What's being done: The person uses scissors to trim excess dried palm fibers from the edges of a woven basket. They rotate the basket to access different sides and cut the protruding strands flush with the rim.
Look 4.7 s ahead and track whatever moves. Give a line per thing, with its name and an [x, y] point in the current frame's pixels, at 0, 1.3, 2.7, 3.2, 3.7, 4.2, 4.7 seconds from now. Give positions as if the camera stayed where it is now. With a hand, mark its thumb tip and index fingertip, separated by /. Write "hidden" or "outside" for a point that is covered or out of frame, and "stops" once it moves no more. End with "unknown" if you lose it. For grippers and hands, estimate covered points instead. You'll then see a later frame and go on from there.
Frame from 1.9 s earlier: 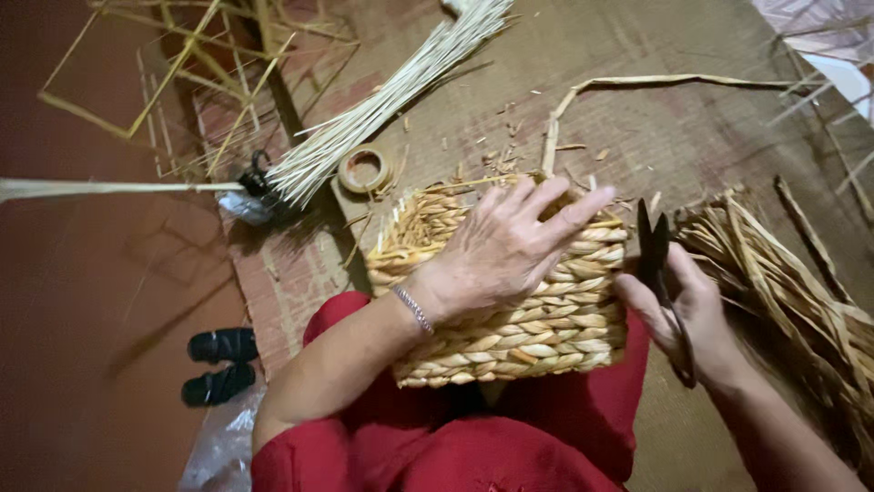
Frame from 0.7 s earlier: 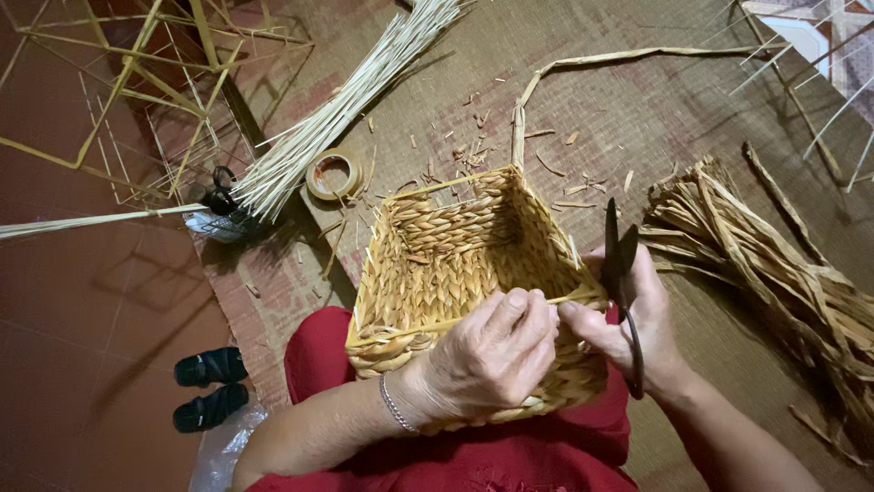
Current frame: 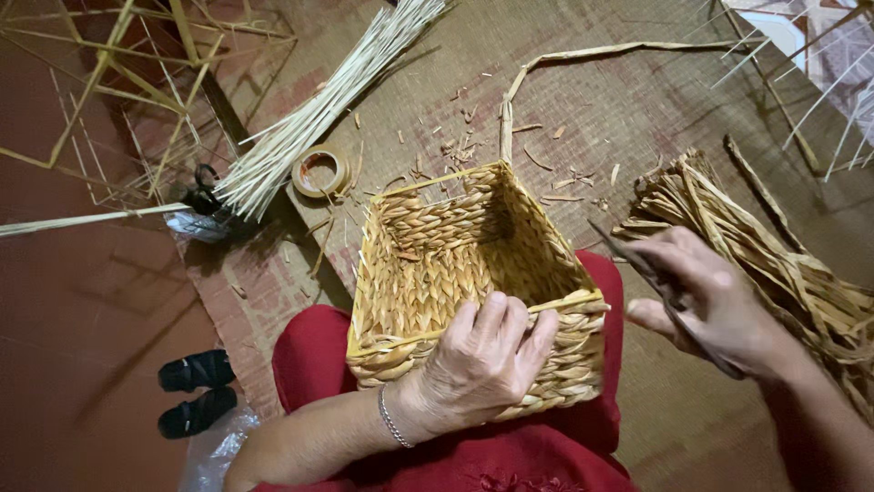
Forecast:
woven rectangular basket: [475, 290] [466, 289] [473, 285] [455, 304] [459, 305] [453, 301] [459, 293]
black metal scissors: [665, 290] [645, 296] [607, 267] [616, 279] [621, 286] [615, 280] [619, 275]
left hand: [535, 347]/[543, 300] [530, 334]/[540, 297] [405, 278]/[405, 261] [309, 334]/[296, 331] [345, 353]/[334, 339] [349, 351]/[336, 326] [352, 364]/[344, 334]
right hand: [625, 313]/[624, 251] [604, 319]/[618, 262] [556, 273]/[588, 248] [569, 286]/[595, 268] [572, 292]/[596, 276] [567, 286]/[592, 265] [575, 283]/[596, 273]

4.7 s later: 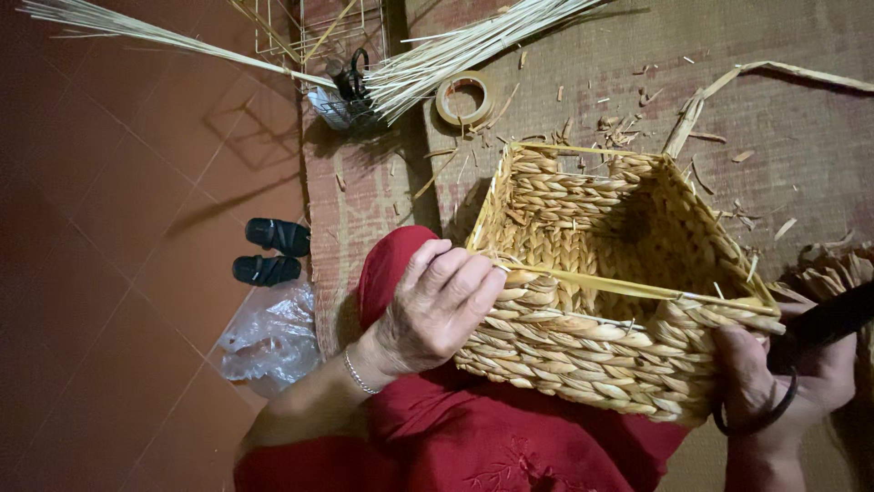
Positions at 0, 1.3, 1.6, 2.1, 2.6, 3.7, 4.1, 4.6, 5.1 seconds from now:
woven rectangular basket: [612, 280] [597, 270] [593, 272] [569, 239] [571, 220] [573, 210] [560, 204] [562, 208] [584, 210]
black metal scissors: [802, 342] [788, 337] [772, 343] [752, 243] [760, 178] [712, 233] [730, 255] stops
left hand: [486, 299]/[498, 268] [498, 281]/[503, 250] [508, 270]/[502, 247] [531, 203]/[520, 212] [512, 155]/[501, 169] [606, 218]/[601, 207] [582, 246]/[592, 224] [571, 266]/[584, 235] [525, 241]/[559, 207]
right hand: [736, 326]/[769, 327] [726, 315]/[765, 311] [717, 321]/[754, 307] [706, 241]/[747, 223] [715, 174]/[736, 159] [732, 221]/[748, 205] [605, 267]/[611, 236] [606, 264]/[600, 241] [581, 292]/[572, 262]

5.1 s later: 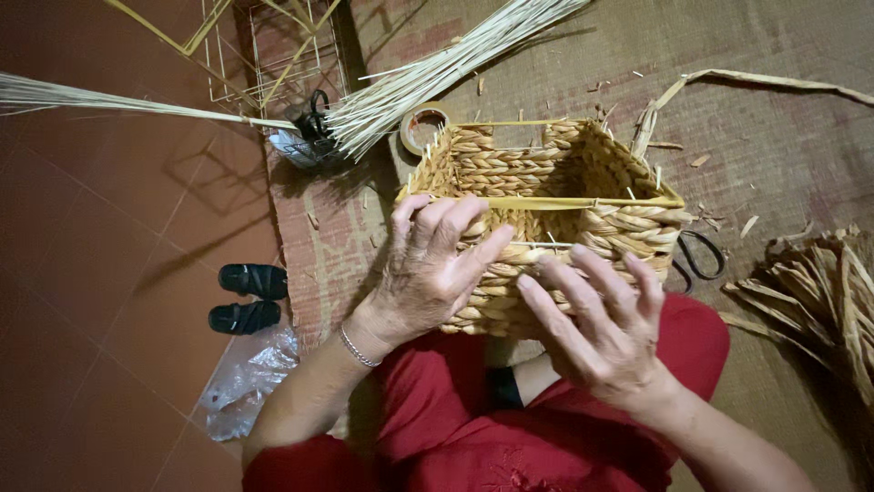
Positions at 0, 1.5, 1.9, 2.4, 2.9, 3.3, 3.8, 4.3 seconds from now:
woven rectangular basket: [544, 223] [539, 225] [457, 220] [422, 210] [441, 211] stops
black metal scissors: [691, 253] [691, 253] [691, 253] [691, 253] [691, 253] [691, 253] [648, 251] [719, 245]
flat dried fiber strip: hidden hidden hidden [807, 353] [791, 352] [707, 305] [651, 302] [647, 296]
left hand: [481, 262]/[507, 227] [479, 225]/[458, 157] [446, 217]/[419, 185] [385, 215]/[365, 172] [411, 221]/[399, 186] [621, 354]/[630, 303] [609, 268]/[617, 274] [628, 284]/[628, 281]
right hand: [541, 306]/[527, 278] [584, 293]/[677, 236] [563, 244]/[630, 177] [701, 256]/[702, 250] [824, 349]/[837, 351] [706, 322]/[711, 320] [653, 275]/[659, 266] [702, 270]/[732, 257]

